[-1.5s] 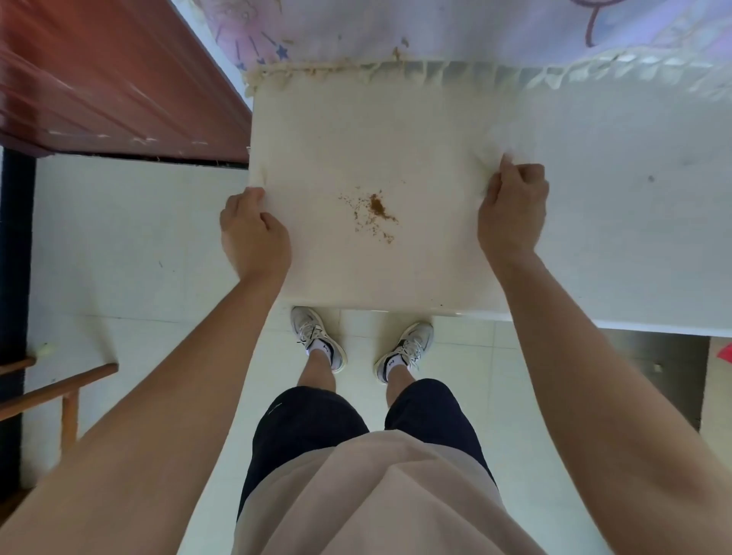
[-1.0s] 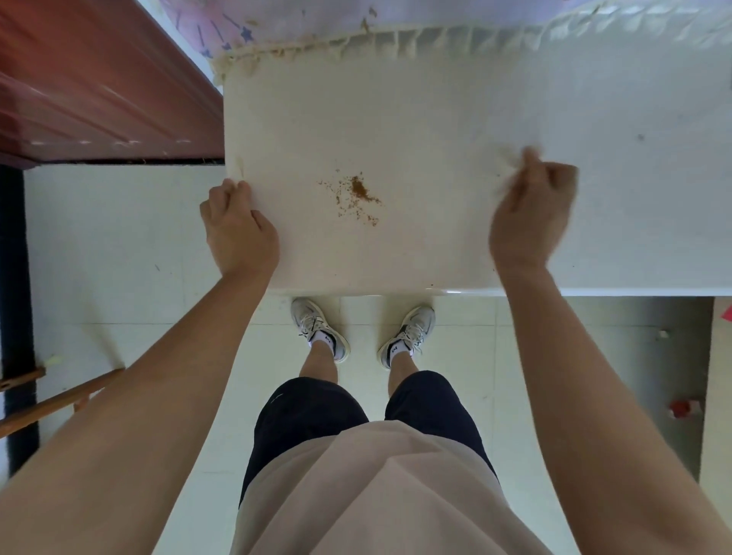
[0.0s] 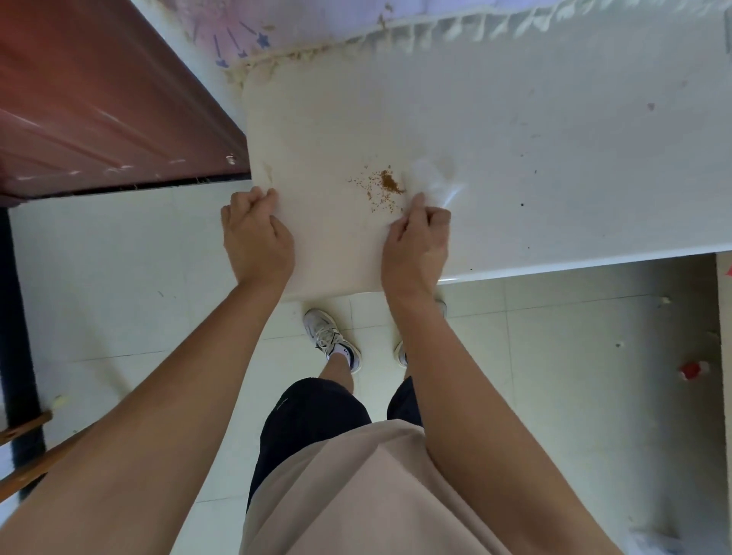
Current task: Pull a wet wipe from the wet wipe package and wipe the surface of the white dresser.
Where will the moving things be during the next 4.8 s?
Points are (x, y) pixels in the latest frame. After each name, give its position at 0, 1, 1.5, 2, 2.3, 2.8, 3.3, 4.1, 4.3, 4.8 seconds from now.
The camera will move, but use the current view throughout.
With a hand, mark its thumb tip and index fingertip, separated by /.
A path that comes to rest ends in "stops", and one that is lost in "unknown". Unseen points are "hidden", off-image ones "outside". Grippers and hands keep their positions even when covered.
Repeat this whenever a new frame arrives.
white wet wipe: (430, 183) (251, 151) (400, 76) (240, 185) (444, 96) (269, 187) (480, 147) (492, 204) (387, 229) (290, 198)
left hand: (262, 221)/(268, 193) (236, 247)/(256, 232) (251, 266)/(265, 255) (253, 281)/(268, 294) (261, 271)/(271, 289) (261, 281)/(263, 271) (258, 299)/(264, 286) (251, 316)/(269, 292) (239, 325)/(264, 292) (211, 324)/(231, 293)
right hand: (407, 217)/(421, 198) (286, 202)/(274, 168) (408, 127)/(413, 85) (281, 197)/(251, 166) (456, 151)/(456, 105) (310, 237)/(289, 197) (491, 186)/(507, 152) (507, 232)/(512, 215) (410, 282)/(410, 246) (317, 220)/(311, 199)

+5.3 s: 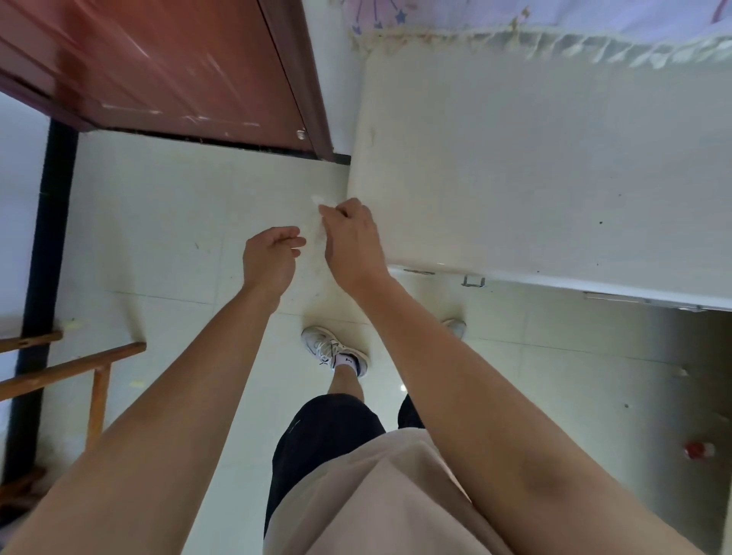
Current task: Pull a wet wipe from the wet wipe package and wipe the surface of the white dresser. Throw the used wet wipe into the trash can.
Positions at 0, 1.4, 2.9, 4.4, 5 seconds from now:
white wet wipe: (323, 206) (368, 266) outside outside outside
left hand: (283, 252)/(298, 232) (332, 268)/(351, 242) outside outside outside
right hand: (344, 236)/(329, 214) (423, 274)/(398, 253) outside outside outside

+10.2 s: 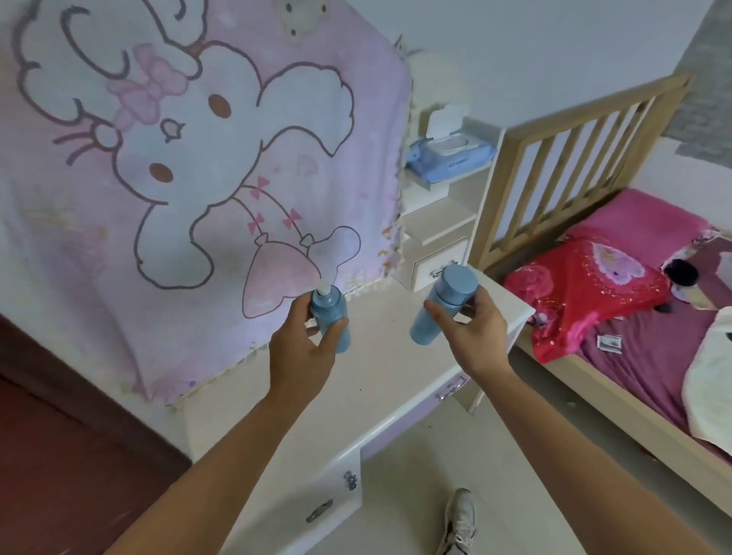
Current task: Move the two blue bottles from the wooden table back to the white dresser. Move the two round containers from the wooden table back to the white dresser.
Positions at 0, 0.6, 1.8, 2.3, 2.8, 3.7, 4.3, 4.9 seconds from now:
blue pump bottle: (332, 317) (355, 268) (362, 282) stops
blue bottle with flat cap: (445, 303) (394, 246) (387, 266) stops
left hand: (343, 322)/(323, 295) (374, 255)/(357, 242) (373, 274)/(354, 262) (302, 282)/(267, 271) unknown
right hand: (430, 302)/(454, 280) (390, 242)/(395, 229) (400, 262)/(402, 243) (337, 251)/(330, 227) outside unknown

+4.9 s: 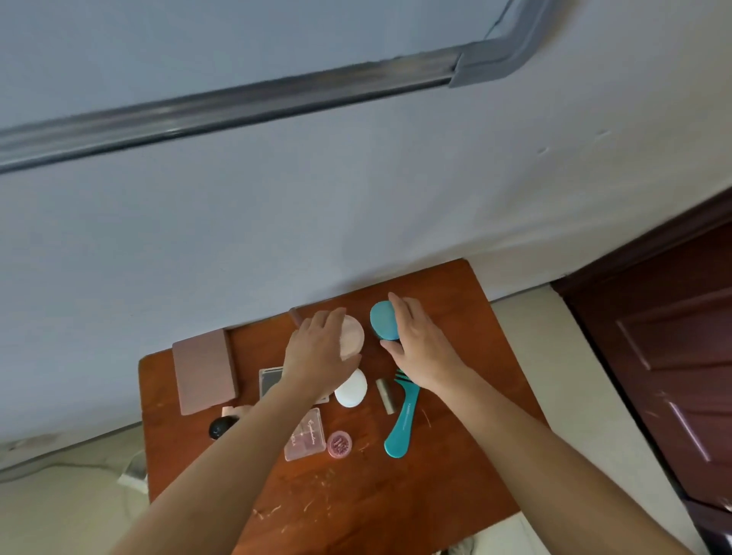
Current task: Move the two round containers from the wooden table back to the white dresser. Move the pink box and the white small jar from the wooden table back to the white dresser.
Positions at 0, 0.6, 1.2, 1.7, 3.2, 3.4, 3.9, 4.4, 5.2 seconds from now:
round pink container: (349, 336) (520, 303) hidden hidden hidden outside outside outside hidden
round teal container: (387, 320) (689, 289) hidden hidden hidden outside outside outside hidden
left hand: (362, 353)/(343, 306) (562, 352)/(518, 254) unknown
right hand: (381, 338)/(391, 291) (688, 334)/outside unknown

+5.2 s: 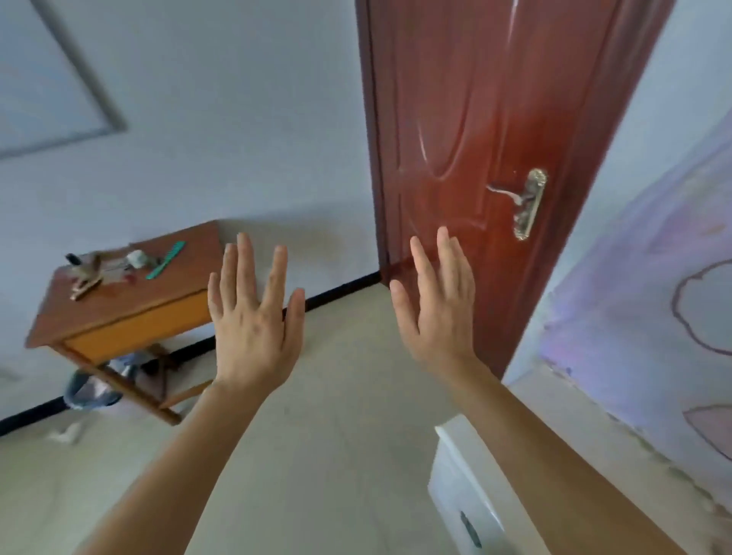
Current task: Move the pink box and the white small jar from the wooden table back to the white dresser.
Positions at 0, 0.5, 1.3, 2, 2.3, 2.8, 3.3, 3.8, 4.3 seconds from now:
flat pink box: hidden (67, 269) (67, 269) (67, 269) (68, 268) (42, 235) (138, 150) (337, 199) (656, 383)
small white jar: (137, 259) (137, 259) (137, 259) (137, 259) (127, 267) (119, 237) (219, 182) (390, 317) outside
left hand: (295, 291)/(278, 251) outside (3, 227)/outside (52, 256)/(42, 256) (75, 261)/(55, 256) (49, 236)/(27, 224) (144, 165)/(122, 129) (324, 226)/(342, 165) (610, 414)/(693, 338)
right hand: (397, 282)/(417, 243) (109, 269)/(108, 230) (74, 214)/(68, 196) (105, 262)/(112, 246) (115, 266)/(117, 253) (105, 239)/(109, 222) (194, 180)/(203, 157) (351, 290)/(388, 292) (625, 552)/outside

